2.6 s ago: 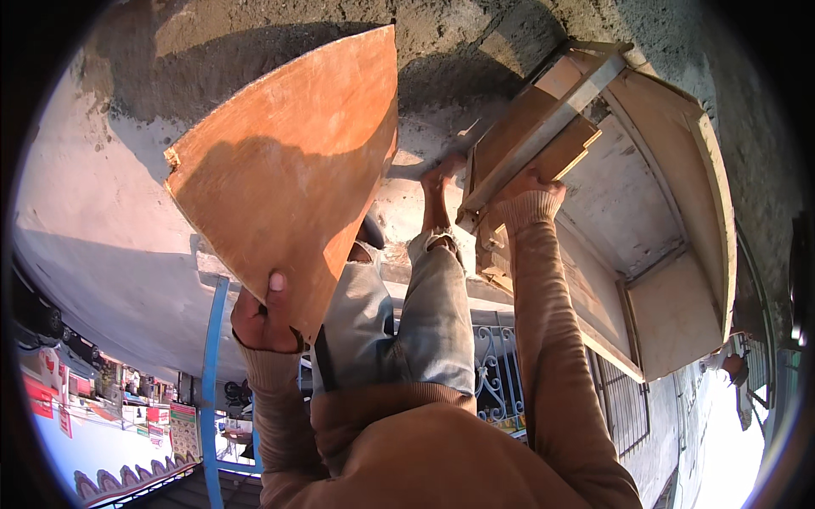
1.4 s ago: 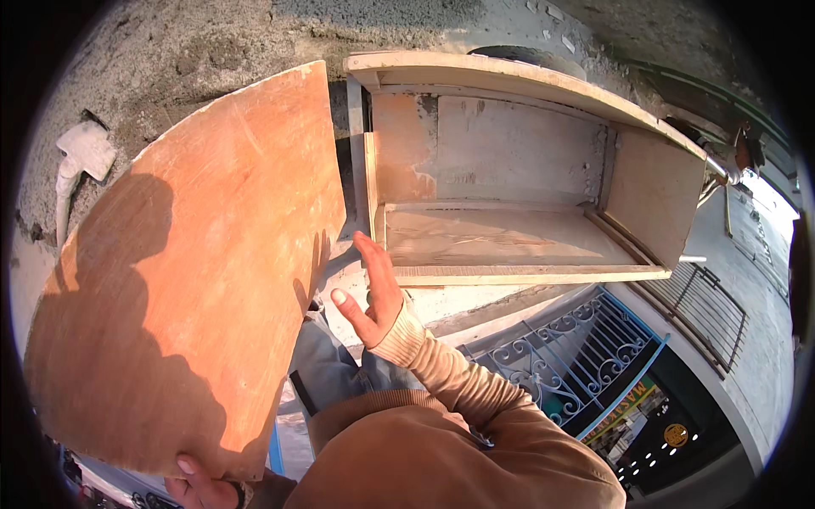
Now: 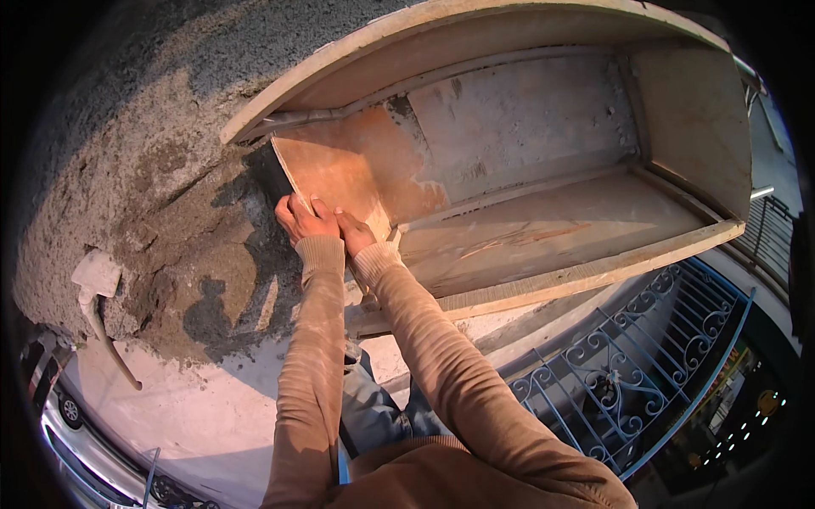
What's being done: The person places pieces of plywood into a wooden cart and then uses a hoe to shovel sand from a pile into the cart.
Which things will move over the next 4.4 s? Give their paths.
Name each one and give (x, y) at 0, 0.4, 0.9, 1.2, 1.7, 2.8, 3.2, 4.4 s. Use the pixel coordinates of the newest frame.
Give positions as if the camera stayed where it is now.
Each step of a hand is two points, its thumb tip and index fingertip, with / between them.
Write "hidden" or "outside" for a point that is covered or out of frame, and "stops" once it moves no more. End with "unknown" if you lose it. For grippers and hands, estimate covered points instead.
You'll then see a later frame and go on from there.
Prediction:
large plywood panel: (334, 188) (326, 183) (292, 193) (296, 217) stops
wooden-handled hoe: (96, 318) (96, 318) (96, 318) (96, 318) (118, 334) (157, 375) (202, 349) (291, 449)
left hand: (312, 196)/(292, 194) (313, 192)/(289, 197) (301, 213)/(288, 211) (202, 306)/(184, 302) (136, 397)/(117, 393) (155, 431)/(148, 425) (193, 433)/(190, 430) outside/(187, 487)
right hand: (336, 211)/(329, 214) (337, 213)/(333, 217) (330, 234)/(316, 237) (319, 244)/(333, 237) (186, 371)/(196, 363) (108, 428)/(113, 425) (182, 337)/(189, 339) (312, 402)/(315, 410)

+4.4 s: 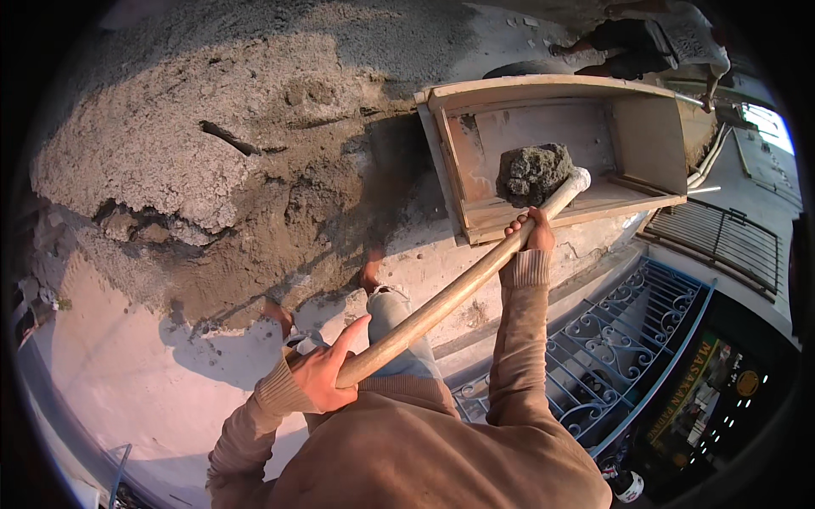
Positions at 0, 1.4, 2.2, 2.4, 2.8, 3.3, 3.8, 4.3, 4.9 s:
wooden-handled hoe: (478, 277) (348, 259) (451, 229) (458, 206) (444, 239) (358, 257) (305, 246) (308, 242) (301, 243)
left hand: (351, 386)/(368, 324) (334, 352)/(335, 320) (343, 310)/(330, 279) (347, 272)/(333, 254) (334, 321)/(327, 312) (289, 340)/(282, 335) (269, 344)/(257, 351) stops
right hand: (531, 207)/(529, 214) (336, 219)/(339, 223) (517, 172)/(512, 177) (499, 165)/(492, 171) (446, 206)/(438, 218) (353, 221)/(352, 227) (435, 139)/(455, 144) (442, 136)/(454, 149) (449, 131)/(464, 147)

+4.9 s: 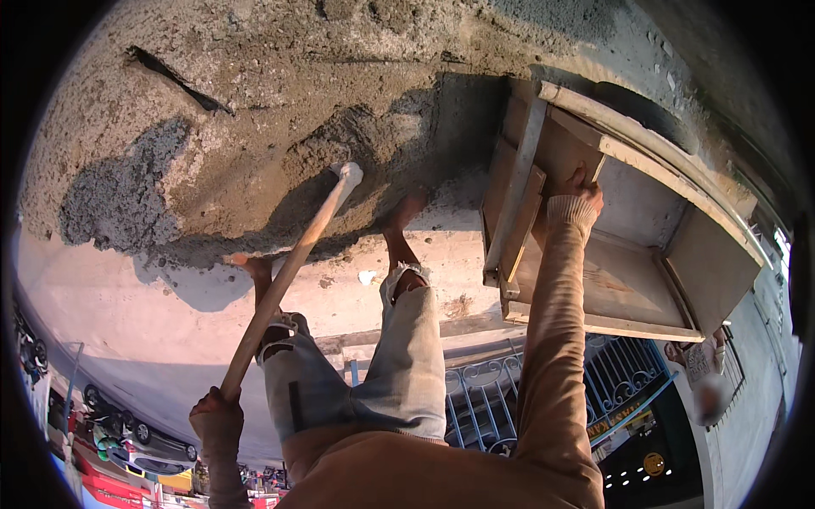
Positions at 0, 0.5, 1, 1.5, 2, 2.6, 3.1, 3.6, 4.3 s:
large plywood panel: (567, 172) (566, 168) (561, 175) (547, 153) (560, 155) (552, 171) stops
wooden-handled hoe: (290, 267) (289, 271) (302, 255) (307, 250) (314, 246) (376, 283) (357, 260) (607, 480) (601, 303)
left hand: (233, 393)/(220, 402) (236, 389)/(221, 399) (241, 385)/(224, 395) (245, 383)/(229, 392) (256, 382)/(233, 388) (296, 447)/(277, 446) (328, 422)/(305, 396) unknown
right hand: (582, 164)/(582, 188) (577, 163)/(578, 179) (577, 180)/(584, 169) (555, 183)/(567, 168) (586, 193)/(595, 196) (395, 258)/(369, 274) (389, 163)/(375, 175) (595, 331)/(582, 350) (650, 302)/(633, 304)

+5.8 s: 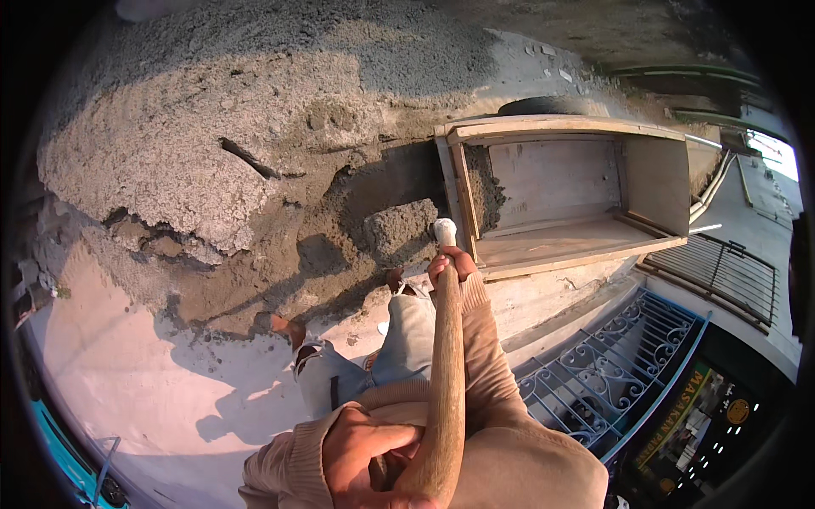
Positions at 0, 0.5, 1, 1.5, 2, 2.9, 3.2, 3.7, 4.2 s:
wooden-handled hoe: (448, 312) (457, 260) (452, 262) (269, 289) (397, 343) (476, 230) (338, 236) (355, 277) (451, 346)
left hand: (424, 497)/(418, 450) (340, 332)/(330, 309) (360, 359)/(347, 351) (279, 401)/(280, 393) outside/(386, 459) (392, 331)/(380, 315) (324, 337)/(312, 338) (390, 391)/(357, 311) (336, 471)/(330, 417)
right hand: (441, 244)/(445, 255) (514, 219)/(507, 223) (460, 220)/(451, 231) (268, 223)/(271, 225) (397, 249)/(404, 252) (498, 163)/(501, 176) (347, 180)/(354, 187) (358, 226)/(351, 230) (510, 254)/(511, 258)

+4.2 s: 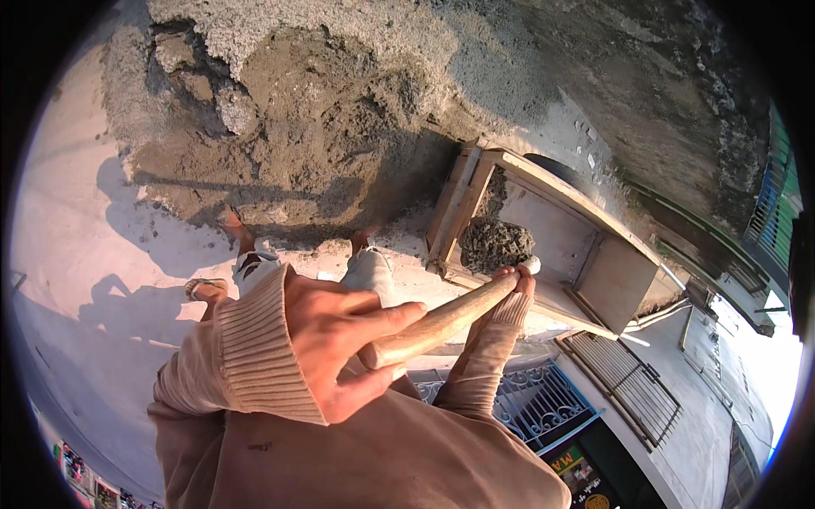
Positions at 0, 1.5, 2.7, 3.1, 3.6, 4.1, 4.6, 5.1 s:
wooden-handled hoe: (471, 303) (385, 221) (420, 168) (399, 195) (529, 285) (482, 271) (364, 190) (372, 218)
left hand: (385, 372)/(417, 306) (432, 321)/(415, 257) (355, 247)/(338, 251) (405, 246)/(398, 215) (575, 427)/(593, 351) (366, 270)/(380, 248) (304, 282)/(295, 278) (400, 289)/(376, 233)
right hand: (518, 262)/(516, 266) (396, 187)/(387, 191) (433, 141)/(431, 148) (399, 163)/(398, 167) (506, 245)/(507, 252) (525, 266)/(518, 269) (375, 167)/(372, 178) (368, 184)/(365, 189)

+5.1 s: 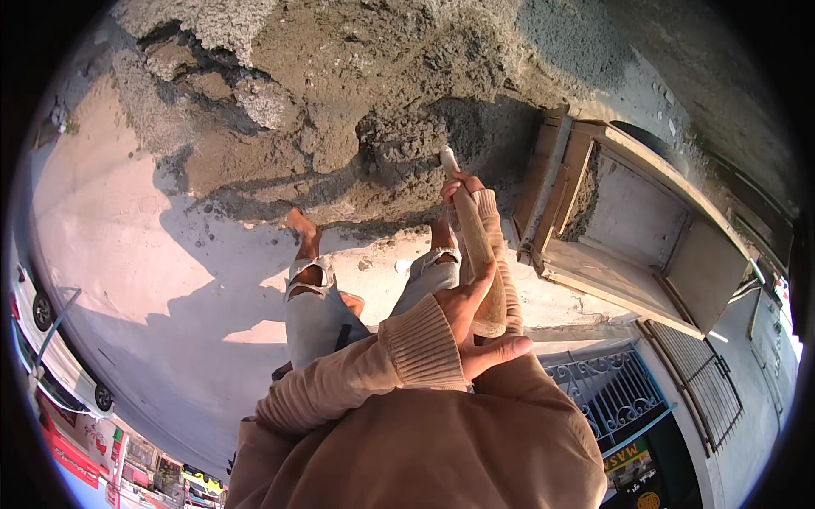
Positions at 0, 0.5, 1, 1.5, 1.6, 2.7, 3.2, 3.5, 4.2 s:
wooden-handled hoe: (471, 223) (658, 367) (608, 337) (484, 402) (469, 382) (437, 396) (428, 423) (448, 415) (481, 373)
left hand: (519, 348)/(485, 259) outside (460, 311)/(477, 290) (348, 378)/(360, 360) (359, 380)/(362, 360) (364, 405)/(366, 391) (385, 412)/(393, 402) (391, 414)/(395, 403) (426, 365)/(428, 347)
right hand: (458, 172)/(455, 178) (646, 292)/(635, 295) (655, 332)/(649, 332) (519, 397)/(513, 394) (493, 372)/(489, 368) (446, 391)/(439, 386) (438, 423)/(433, 420) (459, 415)/(454, 414) (497, 373)/(491, 370)

